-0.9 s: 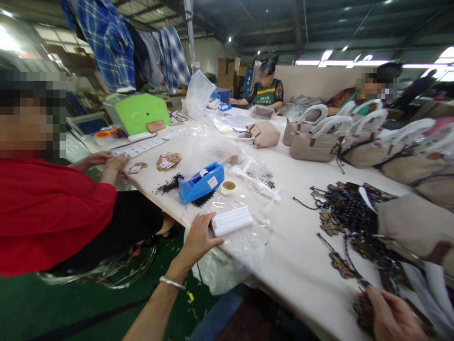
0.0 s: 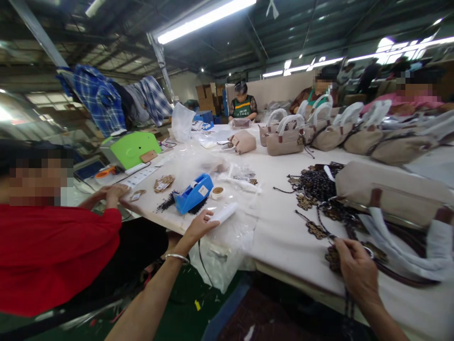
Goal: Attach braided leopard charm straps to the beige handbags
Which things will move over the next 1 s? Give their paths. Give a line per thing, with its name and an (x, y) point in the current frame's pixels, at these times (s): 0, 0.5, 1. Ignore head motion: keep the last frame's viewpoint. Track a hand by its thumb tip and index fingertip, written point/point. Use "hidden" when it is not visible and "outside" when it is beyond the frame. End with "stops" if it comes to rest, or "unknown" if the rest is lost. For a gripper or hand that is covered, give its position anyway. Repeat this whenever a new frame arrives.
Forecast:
left hand: (218, 222)/(214, 216) (207, 211)/(212, 221) (214, 228)/(210, 219)

